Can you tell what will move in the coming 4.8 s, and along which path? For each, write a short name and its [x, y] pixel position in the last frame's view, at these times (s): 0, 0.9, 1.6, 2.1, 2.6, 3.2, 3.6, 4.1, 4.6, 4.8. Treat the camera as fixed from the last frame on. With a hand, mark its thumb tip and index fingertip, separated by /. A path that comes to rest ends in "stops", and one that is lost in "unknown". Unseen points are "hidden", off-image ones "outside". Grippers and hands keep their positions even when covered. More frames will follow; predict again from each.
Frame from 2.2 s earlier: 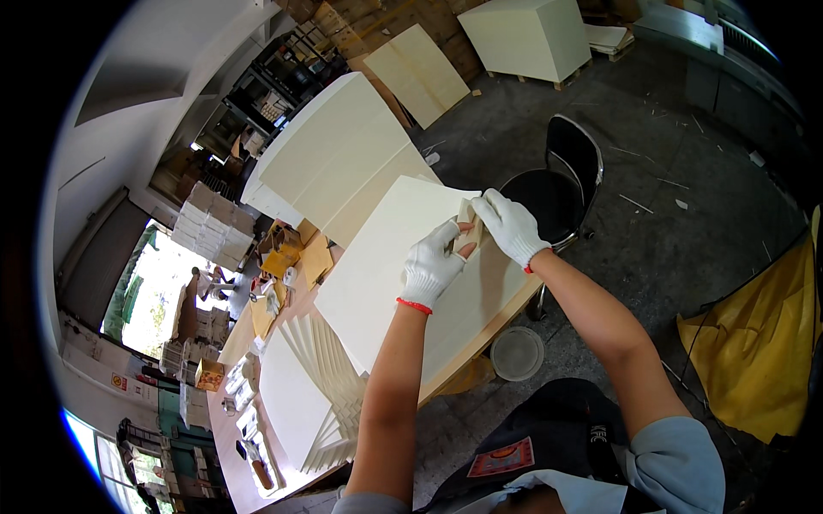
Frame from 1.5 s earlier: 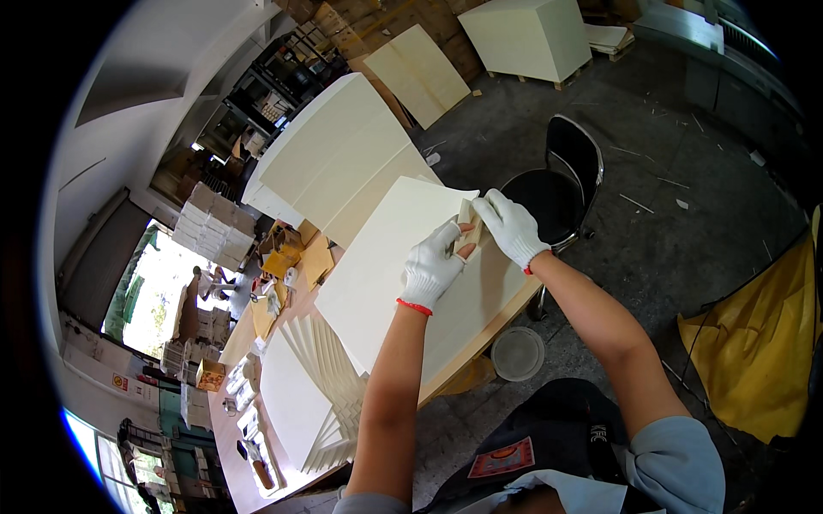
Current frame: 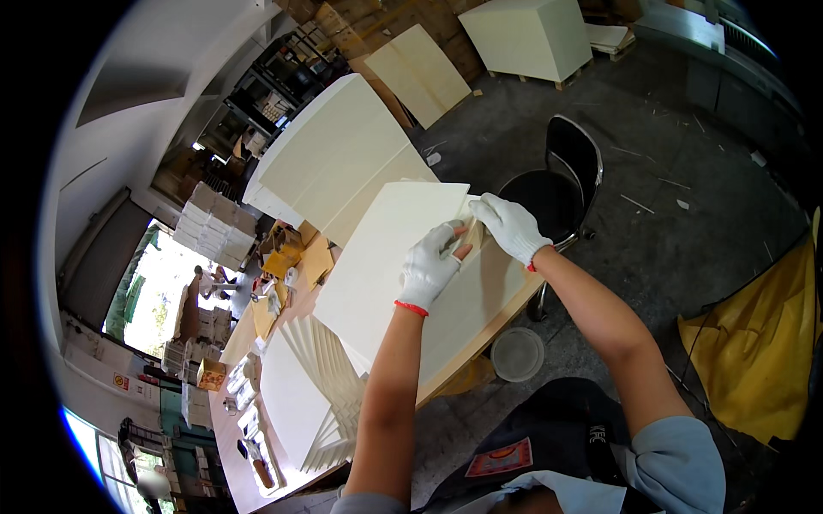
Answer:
right hand: [474, 203]/[481, 212] [475, 204]/[481, 210] [476, 205]/[486, 213] [490, 212]/[502, 211] [476, 225]/[491, 216] [476, 205]/[483, 212] [477, 208]/[483, 208] [477, 208]/[484, 211] stops

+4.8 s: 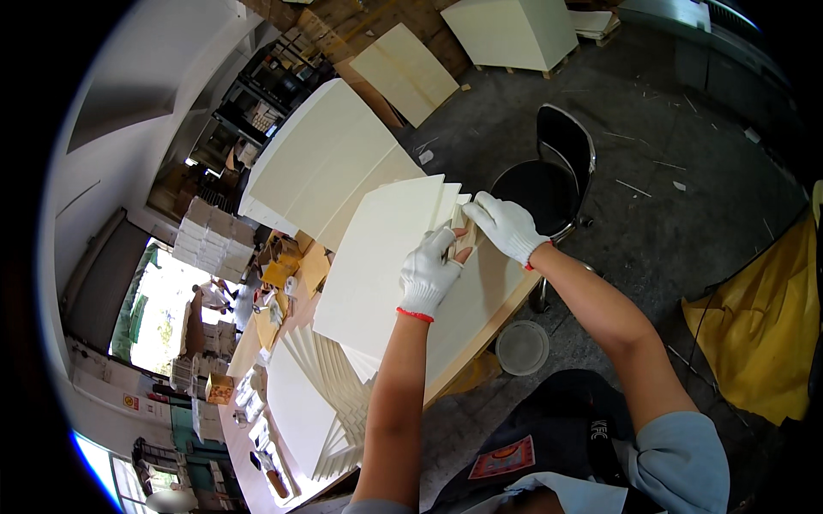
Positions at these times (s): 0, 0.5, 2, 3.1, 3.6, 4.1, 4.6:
bundle of large cream paper sheets: [379, 262] [374, 266] [275, 411] [293, 406] stops
left hand: [459, 248]/[460, 232] [453, 251]/[454, 226] [306, 446]/[304, 438] [430, 366]/[425, 348] [454, 247]/[453, 235] [458, 254]/[451, 234] [456, 251]/[451, 228]
right hand: [468, 208]/[479, 210] [478, 191]/[480, 193] [312, 415]/[325, 413] [525, 228]/[526, 237] [460, 225]/[481, 215] [463, 206]/[474, 217] [463, 209]/[474, 212]

